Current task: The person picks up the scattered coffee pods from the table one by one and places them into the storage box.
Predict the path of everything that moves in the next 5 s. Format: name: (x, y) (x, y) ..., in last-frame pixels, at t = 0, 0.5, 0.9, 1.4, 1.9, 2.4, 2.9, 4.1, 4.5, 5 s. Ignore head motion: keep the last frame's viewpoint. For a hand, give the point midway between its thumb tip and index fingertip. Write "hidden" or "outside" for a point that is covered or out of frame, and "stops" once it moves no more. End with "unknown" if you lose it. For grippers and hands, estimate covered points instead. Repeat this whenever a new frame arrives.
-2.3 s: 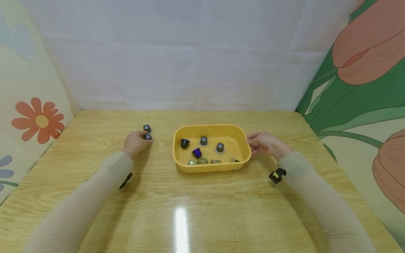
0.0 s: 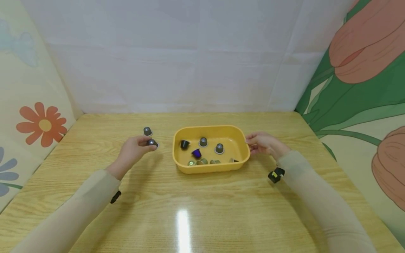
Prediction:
dark gray coffee pod: (153, 143) (159, 144) (166, 142) (178, 140) (187, 141) (193, 142) (197, 142) (207, 144) (208, 145) (211, 156)
left hand: (148, 142) (154, 142) (162, 141) (173, 140) (182, 140) (188, 142) (193, 143) (202, 144) stops

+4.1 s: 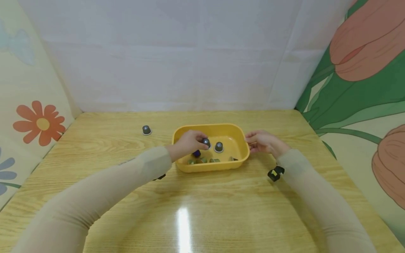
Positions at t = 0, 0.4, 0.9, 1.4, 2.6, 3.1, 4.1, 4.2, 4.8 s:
dark gray coffee pod: (206, 143) (207, 143) (210, 155) stops
left hand: (201, 142) (202, 142) (201, 141) (193, 140) (172, 135) (164, 136) (150, 133) (148, 133) (142, 131)

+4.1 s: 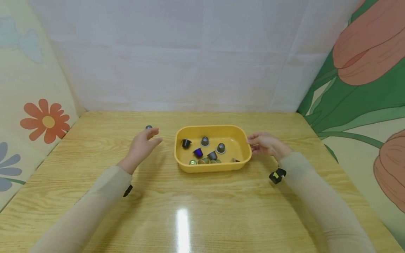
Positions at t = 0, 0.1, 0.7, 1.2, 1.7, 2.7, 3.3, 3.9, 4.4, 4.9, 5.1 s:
dark gray coffee pod: (149, 128) (149, 128) (149, 128) (149, 128) (149, 128) (150, 129) (149, 131) (145, 134) (145, 136) (151, 136) (151, 136)
left hand: (153, 133) (152, 133) (146, 131) (142, 130) (142, 127) (145, 128) (144, 131) (140, 132) (140, 134) (145, 135) (146, 135)

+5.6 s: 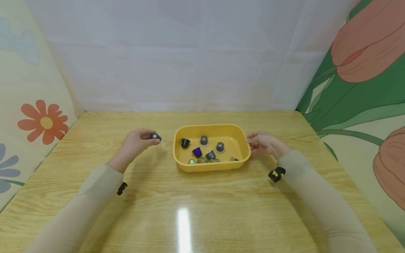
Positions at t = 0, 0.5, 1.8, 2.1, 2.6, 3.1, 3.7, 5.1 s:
dark gray coffee pod: (156, 137) (162, 138) (185, 137) (190, 139) (198, 141) (210, 139) (217, 132) (226, 131)
left hand: (151, 135) (158, 136) (180, 136) (185, 138) (193, 141) (205, 139) (213, 133) (223, 131)

